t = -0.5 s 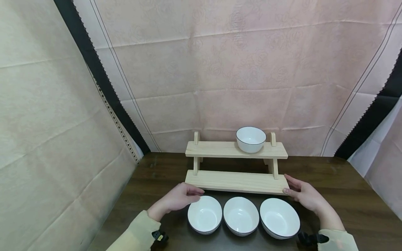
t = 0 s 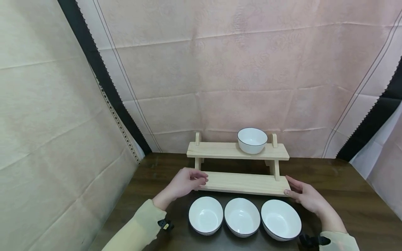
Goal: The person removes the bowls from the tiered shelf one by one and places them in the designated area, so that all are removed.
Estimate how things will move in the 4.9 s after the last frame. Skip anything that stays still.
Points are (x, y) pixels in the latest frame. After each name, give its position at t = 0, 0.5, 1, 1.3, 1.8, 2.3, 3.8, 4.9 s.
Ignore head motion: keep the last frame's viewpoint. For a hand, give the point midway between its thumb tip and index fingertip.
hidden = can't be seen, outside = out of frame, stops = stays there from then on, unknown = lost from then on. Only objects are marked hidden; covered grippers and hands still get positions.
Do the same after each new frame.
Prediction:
left hand: (206, 178) (217, 153) (230, 141) (235, 136) (242, 137) (242, 137) (235, 140) (235, 141)

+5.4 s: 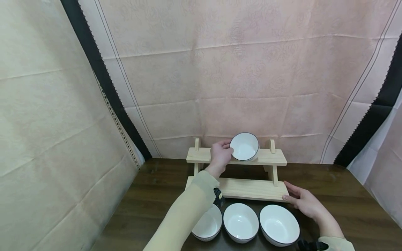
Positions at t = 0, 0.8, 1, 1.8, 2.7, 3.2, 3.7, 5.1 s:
small white bowl with dark rim: (244, 147) (239, 149) (236, 152) (225, 178) (187, 194) (171, 201) (168, 212) (172, 218)
left hand: (231, 146) (225, 147) (222, 148) (213, 169) (177, 183) (161, 191) (160, 201) (159, 190)

